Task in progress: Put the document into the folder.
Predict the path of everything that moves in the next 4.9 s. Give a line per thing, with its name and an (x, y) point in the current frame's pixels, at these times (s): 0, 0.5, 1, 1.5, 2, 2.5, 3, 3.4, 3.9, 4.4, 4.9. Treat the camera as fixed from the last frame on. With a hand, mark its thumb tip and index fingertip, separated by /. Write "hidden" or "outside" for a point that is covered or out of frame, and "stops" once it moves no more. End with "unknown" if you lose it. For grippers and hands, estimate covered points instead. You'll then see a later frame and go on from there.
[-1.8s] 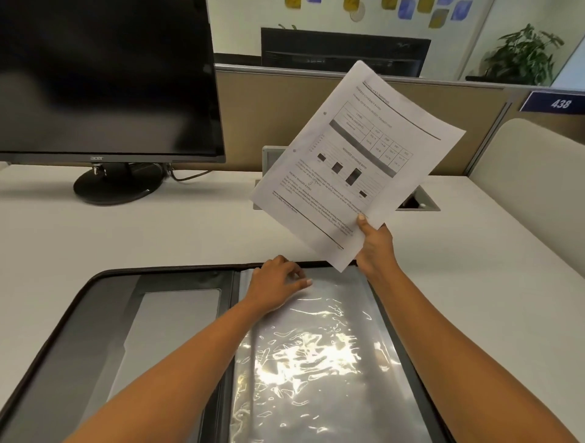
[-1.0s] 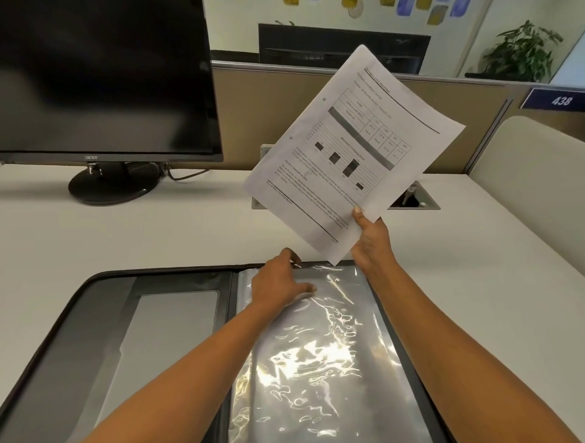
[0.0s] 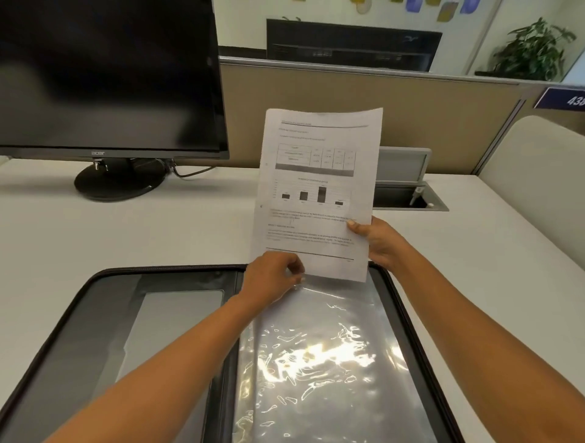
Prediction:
printed paper document: (318, 192) (319, 207) (320, 213) (317, 213) (296, 231) (304, 253) (304, 264) (307, 288) (314, 317) (317, 342) (320, 355)
left hand: (302, 275)/(301, 269) (261, 267)/(256, 265) (269, 276)/(267, 265) (265, 278)/(263, 274) (256, 241)/(250, 230) (254, 261)/(253, 249) (250, 247)/(248, 242) (256, 249)/(253, 248) (255, 260)/(252, 255) (253, 260)/(256, 253) (307, 312)/(266, 264)
right hand: (346, 222)/(342, 215) (345, 231)/(342, 223) (344, 239)/(340, 231) (341, 241)/(336, 233) (331, 251)/(325, 245) (334, 243)/(331, 239) (339, 242)/(331, 237) (346, 239)/(339, 239) (350, 241)/(341, 232) (338, 248)/(332, 249) (304, 253)/(309, 252)

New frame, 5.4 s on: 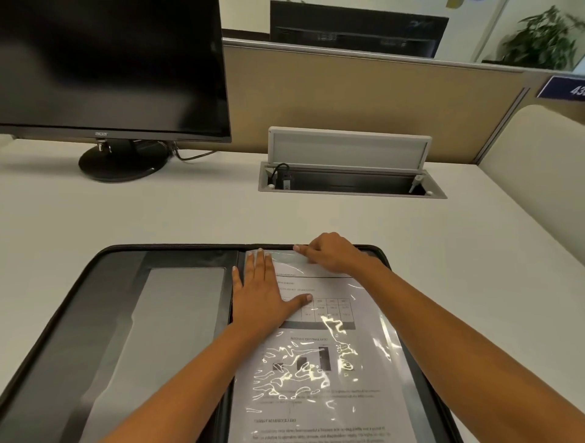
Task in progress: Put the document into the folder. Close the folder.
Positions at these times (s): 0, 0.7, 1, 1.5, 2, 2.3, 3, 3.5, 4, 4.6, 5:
printed paper document: (316, 356) (312, 346) (314, 328) (317, 327) (305, 342) stops
blue and black zip folder: (232, 345) (232, 345) (232, 345) (232, 345) (232, 345) (232, 345) (232, 345) (232, 345) (229, 318) (223, 318) (217, 327)
left hand: (309, 291)/(263, 246) (306, 270)/(270, 231) (304, 274)/(273, 237) (308, 276)/(274, 238) (302, 272)/(274, 239) (277, 295)/(255, 261) (198, 376)/(176, 326) (185, 323)/(167, 297) (105, 337)/(62, 328) (22, 309)/(11, 327) outside
right hand: (293, 245)/(309, 264) (300, 251)/(304, 242) (301, 235)/(305, 233) (301, 231)/(305, 234) (304, 248)/(311, 221) (329, 289)/(334, 269) (355, 362)/(364, 318) (339, 320)/(352, 290) (368, 332)/(392, 312) (370, 321)/(394, 307) (337, 291)/(345, 278)

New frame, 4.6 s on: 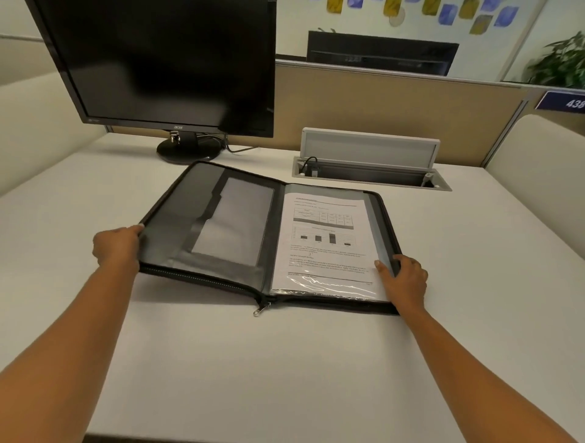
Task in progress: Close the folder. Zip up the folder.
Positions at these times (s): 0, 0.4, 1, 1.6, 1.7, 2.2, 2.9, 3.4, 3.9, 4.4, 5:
blue and black zip folder: (274, 237) (277, 228) (335, 211) (343, 237) (342, 238) (346, 239) (344, 239) (345, 240) (343, 240) stops
left hand: (145, 225)/(139, 235) (155, 147)/(155, 149) (304, 247)/(305, 241) (274, 301)/(276, 289) (270, 303)/(274, 295) (274, 300)/(277, 302) (275, 311)/(278, 307) (268, 303)/(266, 305) (262, 299)/(262, 302) (261, 297)/(261, 300) (255, 294)/(254, 297)
right hand: (377, 262)/(397, 257) (353, 228)/(359, 226) (370, 183)/(383, 167) (401, 273)/(409, 266) (400, 274)/(406, 266) (318, 296)/(319, 296) (278, 310)/(285, 312) (289, 299)/(297, 317) (315, 293)/(324, 318) (342, 296)/(348, 319) (378, 299)/(379, 321)

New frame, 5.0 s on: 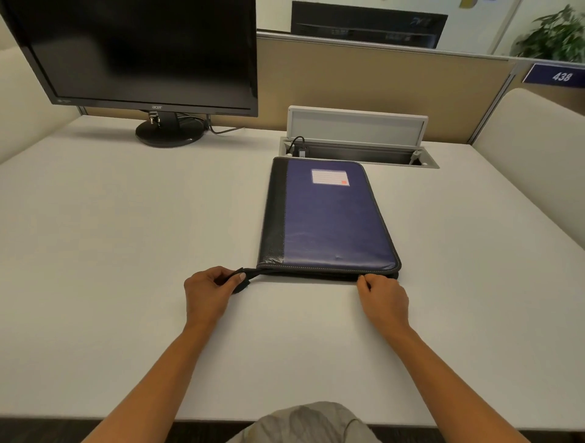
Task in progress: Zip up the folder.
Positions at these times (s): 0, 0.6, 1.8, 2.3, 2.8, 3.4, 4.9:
blue and black zip folder: (325, 216) (321, 215) (308, 215) (297, 213) (296, 210) (288, 169) (272, 156)
left hand: (242, 275)/(242, 278) (231, 269)/(229, 267) (331, 269)/(346, 245) (309, 281)/(324, 257) (324, 267)/(324, 243) (278, 167)/(280, 152) (254, 132)/(260, 121)
right hand: (366, 275)/(367, 296) (388, 275)/(395, 294) (362, 283)/(360, 287) (354, 275)/(353, 276) (350, 267)/(347, 266) (289, 170)/(293, 168) (259, 179)/(256, 170)

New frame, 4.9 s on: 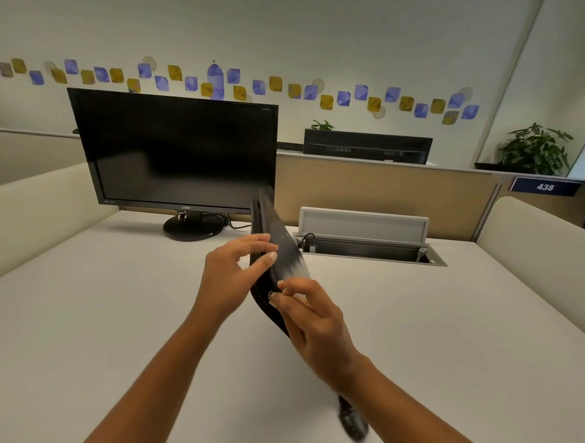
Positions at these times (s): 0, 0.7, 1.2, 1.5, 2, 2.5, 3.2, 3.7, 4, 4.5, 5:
blue and black zip folder: (288, 274) (291, 273) (302, 283) (300, 284) (298, 284) (296, 284) (296, 285) (292, 285) stops
left hand: (273, 251)/(279, 242) (263, 257)/(267, 231) (316, 250)/(320, 253) (316, 255)/(313, 260) (321, 235)/(326, 247) (296, 248)/(303, 245) (287, 248)/(296, 281) (279, 247)/(286, 280) (277, 249)/(289, 277) (276, 248)/(282, 283) (260, 245)/(270, 280)
right hand: (276, 298)/(273, 287) (287, 292)/(285, 284) (306, 286)/(307, 275) (300, 287)/(304, 275) (301, 285)/(305, 272) (299, 283)/(301, 271) (294, 237)/(299, 234) (294, 227)/(299, 223) (285, 235)/(289, 230) (286, 235)/(292, 232) (265, 238)/(270, 239)

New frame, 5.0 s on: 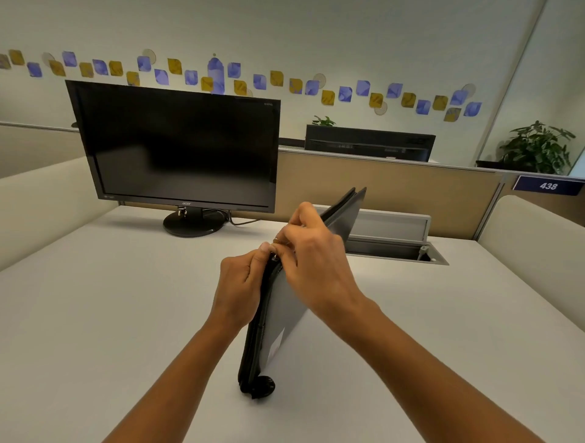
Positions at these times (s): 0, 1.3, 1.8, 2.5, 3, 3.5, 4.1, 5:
blue and black zip folder: (292, 287) (287, 280) stops
left hand: (263, 243)/(274, 278) (252, 239)/(255, 275) (241, 268)/(259, 291) (235, 275)/(253, 274) (237, 271)/(254, 275) (236, 269)/(247, 286) (235, 272)/(247, 277) (236, 268)/(245, 283)
right hand: (268, 236)/(274, 237) (271, 223)/(275, 220) (253, 239)/(258, 243) (239, 278)/(236, 274) (248, 234)/(249, 231) (263, 220)/(266, 217) (246, 253)/(249, 249) (261, 217)/(265, 220)

